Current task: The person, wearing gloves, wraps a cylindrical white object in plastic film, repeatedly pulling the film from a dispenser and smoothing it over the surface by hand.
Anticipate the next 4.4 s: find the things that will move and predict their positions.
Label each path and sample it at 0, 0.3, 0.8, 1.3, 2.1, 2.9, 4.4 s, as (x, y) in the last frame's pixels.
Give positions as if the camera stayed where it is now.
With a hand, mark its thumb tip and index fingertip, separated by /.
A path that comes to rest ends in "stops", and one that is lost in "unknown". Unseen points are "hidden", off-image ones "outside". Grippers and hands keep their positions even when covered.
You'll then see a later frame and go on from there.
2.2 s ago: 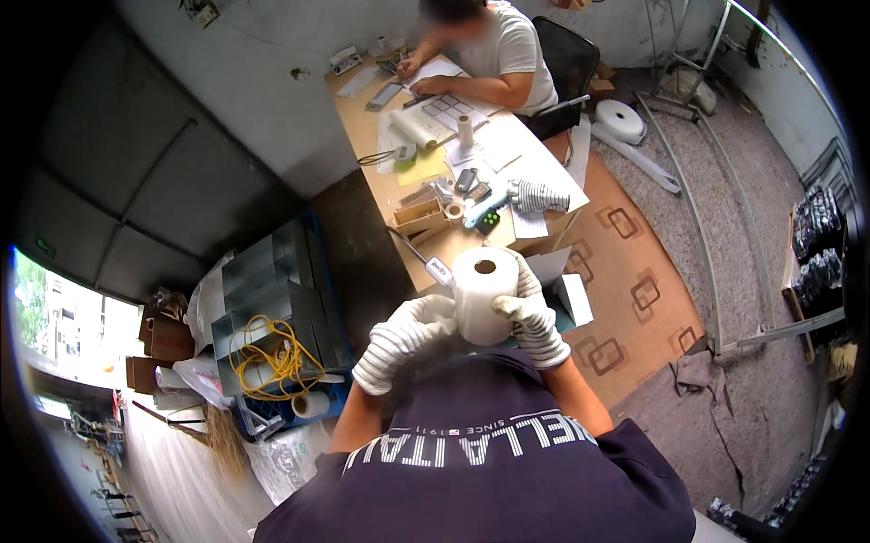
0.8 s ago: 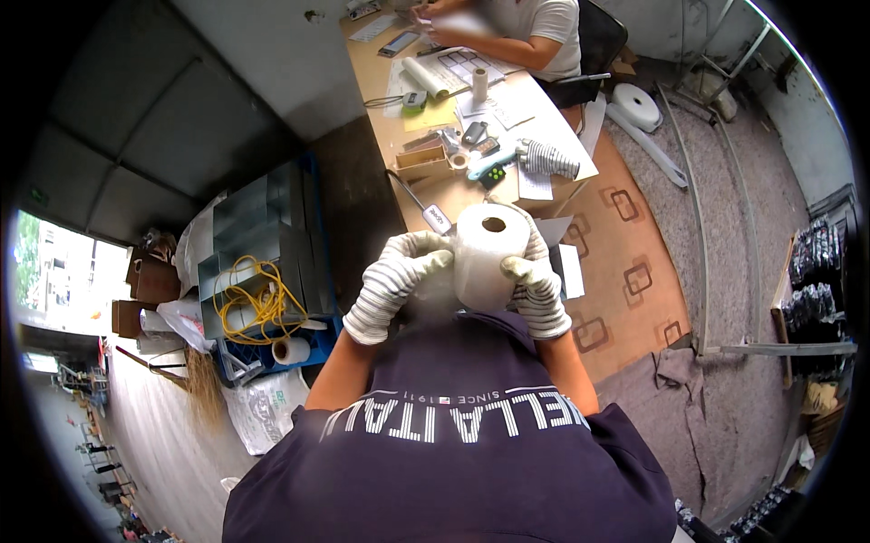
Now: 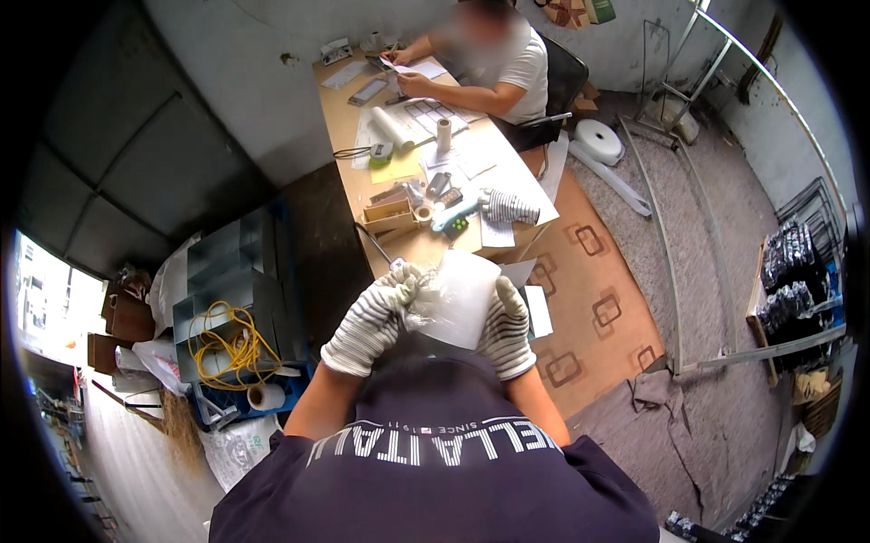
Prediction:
white roll of plastic stretch film: (458, 299) (467, 299) (480, 307) (472, 307) (481, 305) (469, 304) (396, 253)
left hand: (409, 284)/(420, 277) (411, 301)/(423, 272) (389, 288)/(398, 263) (361, 267)/(378, 260) (400, 290)/(413, 284) (374, 278)/(386, 271) (341, 188)/(349, 195)
right hand: (501, 281)/(466, 266) (518, 285)/(458, 271) (540, 290)/(461, 268) (531, 297)/(452, 270) (538, 283)/(455, 269) (523, 283)/(444, 272) (440, 241)/(387, 221)

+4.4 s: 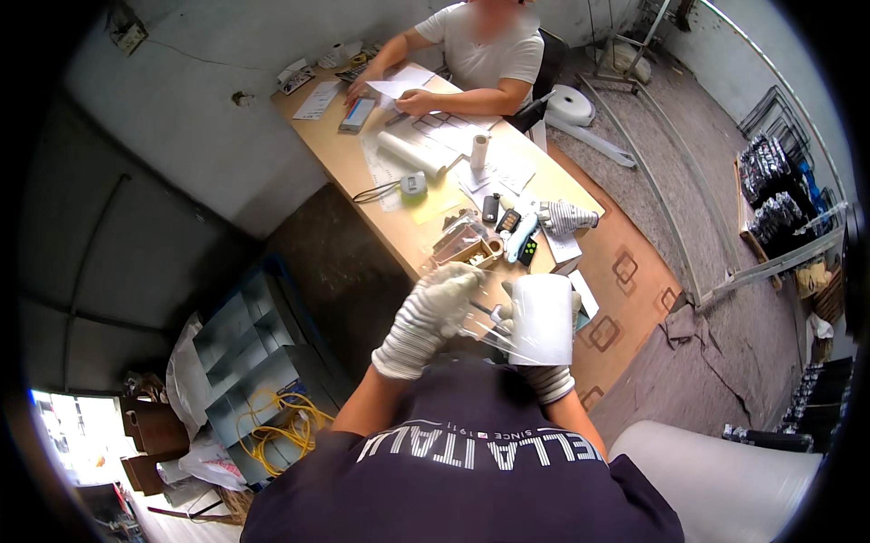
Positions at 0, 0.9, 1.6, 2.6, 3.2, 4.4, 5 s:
white roll of plastic stretch film: (541, 320) (550, 310) (594, 310) (596, 321) (613, 334) (621, 329) (608, 304)
left hand: (472, 273)/(480, 277) (468, 236)/(473, 235) (479, 227)/(483, 226) (474, 249)/(479, 247) (458, 254)/(461, 251) (445, 251)/(446, 246) (460, 253)/(459, 258)
right hand: (581, 296)/(518, 289) (603, 295)/(542, 270) (648, 304)/(577, 271) (643, 303)/(578, 284) (658, 315)/(580, 290) (663, 314)/(596, 288) (654, 291)/(592, 274)

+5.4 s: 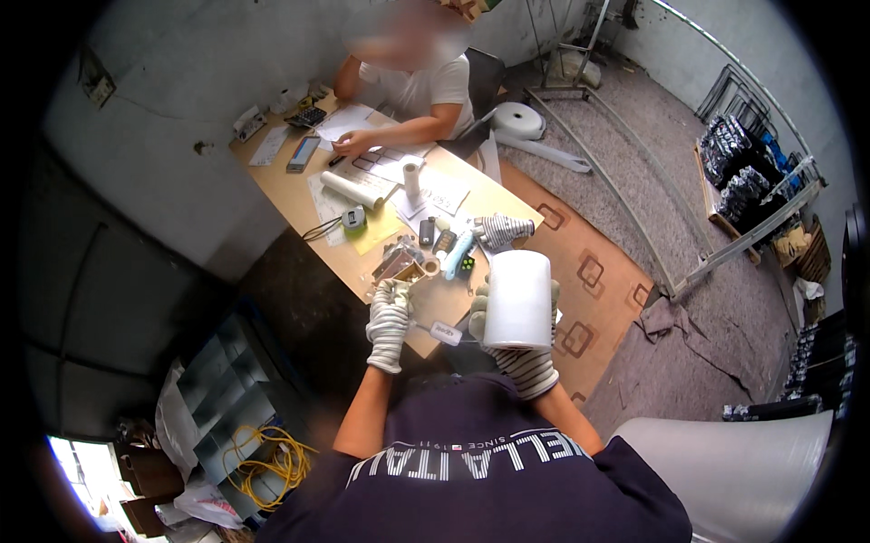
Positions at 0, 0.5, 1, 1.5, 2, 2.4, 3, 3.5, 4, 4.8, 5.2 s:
white roll of plastic stretch film: (518, 300) (503, 288) (470, 291) (479, 295) (480, 288) (473, 290) (487, 299) stops
left hand: (402, 283)/(404, 290) (407, 281)/(411, 265) (480, 311)/(438, 249) (492, 314)/(465, 257) (499, 313)/(447, 240) (497, 309)/(437, 249) (510, 320)/(466, 254) unknown
right hand: (561, 279)/(501, 279) (547, 271)/(491, 260) (511, 272)/(471, 264) (497, 277)/(464, 266) (509, 273)/(478, 262) (502, 269)/(486, 256) (495, 288)/(490, 262) (495, 292)/(486, 266) (492, 294)/(480, 274) stops

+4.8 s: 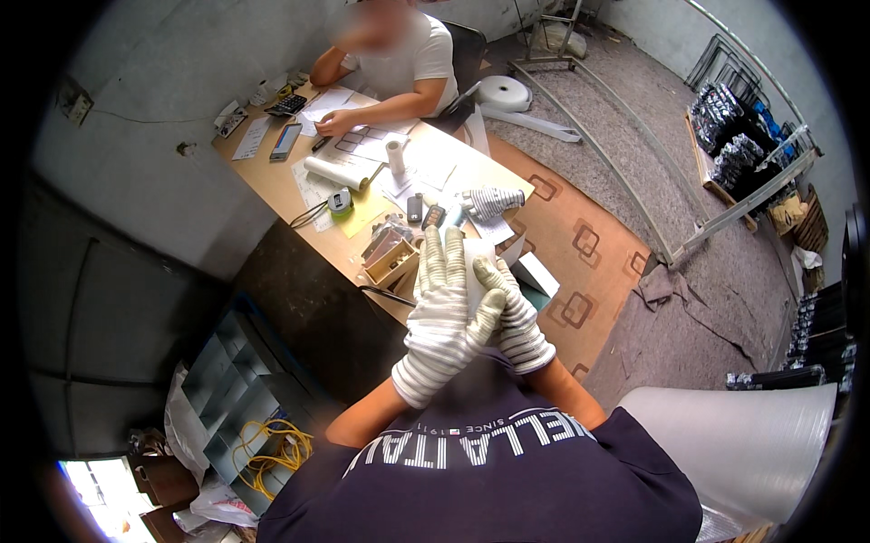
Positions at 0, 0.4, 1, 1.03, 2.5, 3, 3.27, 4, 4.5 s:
right hand: (481, 264)/(469, 247) (485, 266)/(471, 247) (482, 268)/(468, 249) (482, 268)/(468, 248) (503, 263)/(473, 253) (511, 267)/(478, 251) (509, 264)/(479, 251) (514, 255)/(476, 239) (513, 245)/(474, 239)

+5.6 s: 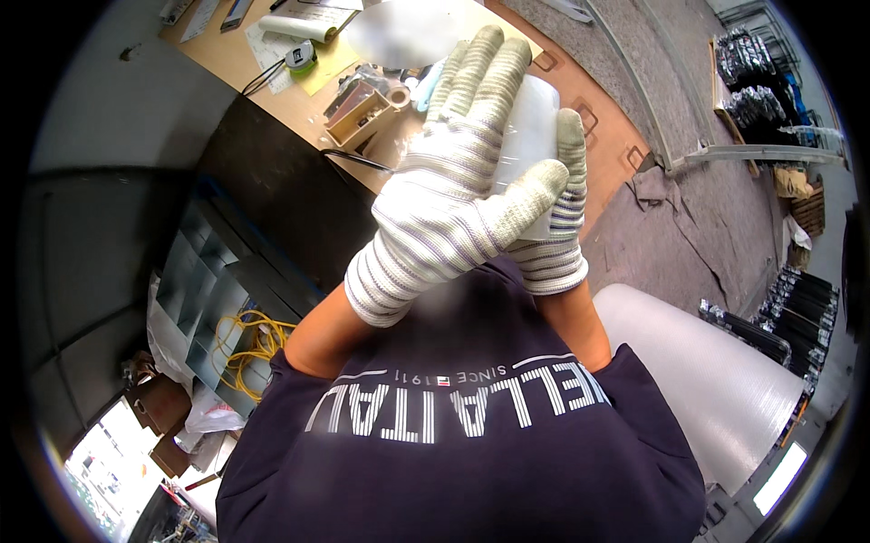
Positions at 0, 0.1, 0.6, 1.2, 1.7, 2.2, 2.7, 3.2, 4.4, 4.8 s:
white roll of plastic stretch film: (523, 153) (529, 153) (572, 177) (614, 188) (623, 167) (568, 143) (592, 145) (621, 170) (566, 216) (579, 261)
left hand: (535, 171)/(521, 58) (543, 167)/(531, 56) (595, 191)/(599, 102) (634, 199)/(644, 124) (648, 190)/(646, 95) (614, 153)/(547, 54) (615, 157)/(580, 58) (666, 153)/(630, 96) (539, 164)/(539, 153) (662, 320)/(635, 194)
right hand: (601, 118)/(501, 89) (598, 122)/(502, 92) (603, 161)/(552, 132) (631, 172)/(601, 151) (646, 150)/(600, 122) (625, 134)/(555, 113) (626, 132)/(573, 108) (660, 144)/(595, 122) (600, 166)/(534, 162) (569, 183)/(497, 161)

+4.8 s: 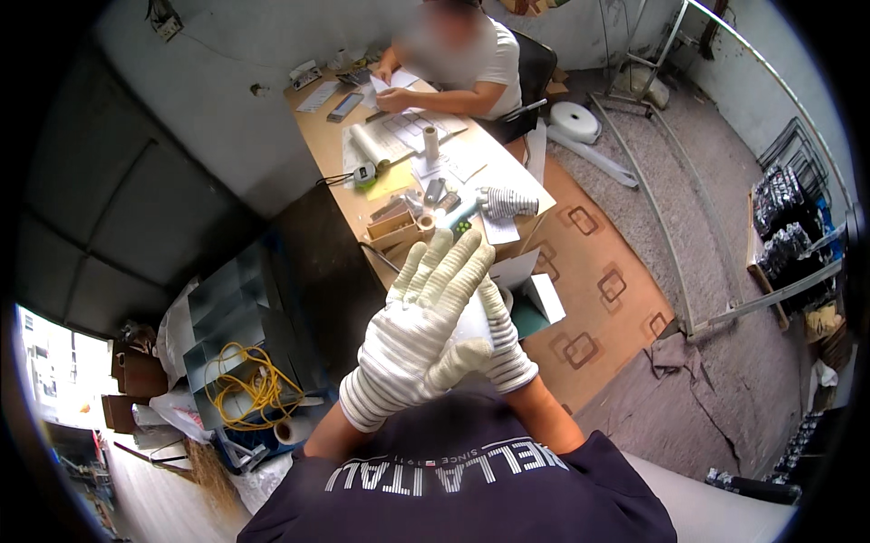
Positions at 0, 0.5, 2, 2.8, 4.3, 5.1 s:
white roll of plastic stretch film: (469, 319) (467, 330) (336, 327) (369, 313) (415, 299) (381, 279)
left hand: (498, 343)/(485, 250) (509, 344)/(501, 284) (368, 370)/(367, 369) (275, 227)/(287, 194) (374, 256)/(394, 257) (350, 285)/(355, 283)
right hand: (488, 274)/(448, 257) (495, 309)/(463, 276) (347, 352)/(349, 296) (401, 275)/(351, 287) (451, 269)/(383, 274) (414, 236)/(386, 232)

